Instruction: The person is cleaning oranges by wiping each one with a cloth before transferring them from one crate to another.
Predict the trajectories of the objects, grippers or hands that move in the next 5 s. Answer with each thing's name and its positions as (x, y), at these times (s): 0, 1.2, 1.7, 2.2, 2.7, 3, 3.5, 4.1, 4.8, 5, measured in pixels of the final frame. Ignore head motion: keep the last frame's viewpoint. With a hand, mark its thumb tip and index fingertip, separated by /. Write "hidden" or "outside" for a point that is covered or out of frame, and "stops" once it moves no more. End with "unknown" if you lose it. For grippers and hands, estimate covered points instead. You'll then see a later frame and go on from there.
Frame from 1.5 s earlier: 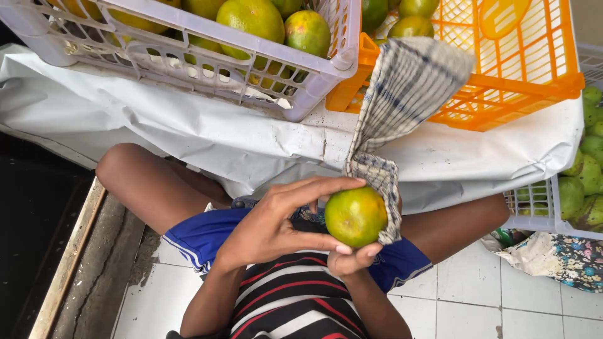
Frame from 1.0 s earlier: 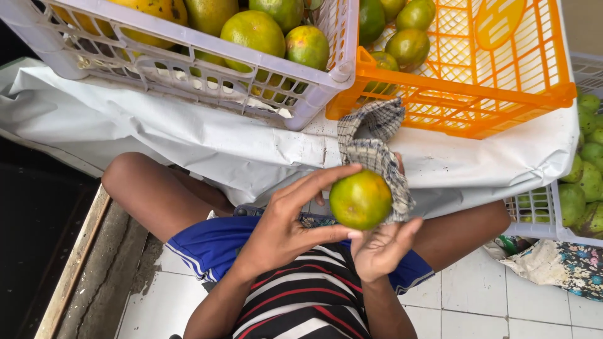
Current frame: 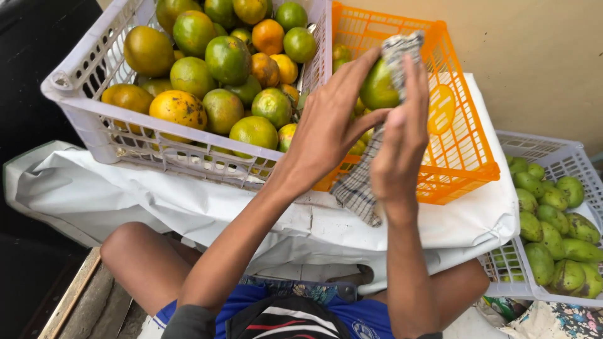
green-yellow orange: (381, 85) (352, 172) (339, 173) (343, 174) (337, 173) (341, 184) (337, 170) (344, 178) (334, 175) (344, 205)
checkered cloth: (379, 141) (370, 144) (354, 157) (371, 169) (361, 176) (360, 164) (365, 164) (371, 158) (366, 173) (353, 174)
left hand: (388, 112)/(377, 47) (361, 211)/(342, 147) (351, 203)/(333, 147) (355, 210)/(335, 146) (347, 214)/(335, 150) (349, 221)/(333, 157) (347, 210)/(324, 146) (352, 219)/(334, 151) (348, 216)/(328, 150) (345, 235)/(336, 174)
right hand: (406, 110)/(403, 59) (396, 214)/(383, 151) (367, 212)/(357, 155) (379, 225)/(374, 167) (364, 232)/(353, 175) (383, 223)/(367, 161) (377, 224)/(375, 171) (379, 229)/(381, 171) (363, 241)/(363, 183) (379, 237)/(363, 177)

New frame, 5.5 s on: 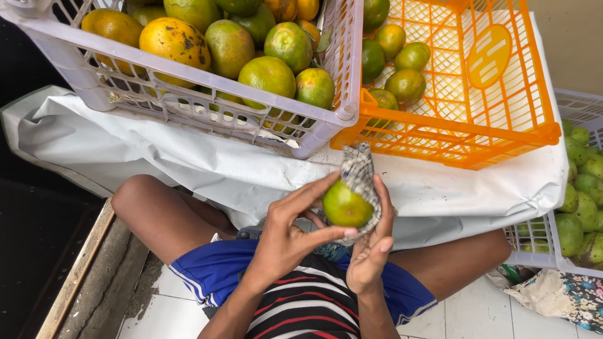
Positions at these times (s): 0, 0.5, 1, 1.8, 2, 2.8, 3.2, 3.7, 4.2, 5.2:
green-yellow orange: (347, 203) (340, 194) (342, 192) (344, 199) (338, 185) (341, 189) (347, 195) (339, 196) (340, 196) (340, 189)
checkered cloth: (360, 179) (361, 181) (367, 183) (362, 175) (347, 197) (370, 179) (366, 172) (361, 174) (360, 177) (375, 185)
left hand: (350, 237)/(340, 173) (348, 230)/(335, 165) (351, 232)/(337, 166) (348, 235)/(336, 173) (344, 236)/(332, 174) (344, 229)/(330, 163) (348, 230)/(338, 169) (341, 219)/(332, 171) (347, 218)/(335, 168) (338, 210)/(329, 174)
right hand: (384, 239)/(374, 182) (369, 237)/(370, 184) (369, 243)/(375, 192) (385, 234)/(372, 180) (363, 248)/(348, 193) (370, 244)/(372, 187) (388, 233)/(378, 176) (364, 215)/(382, 177) (356, 221)/(370, 183) (342, 245)/(360, 199)

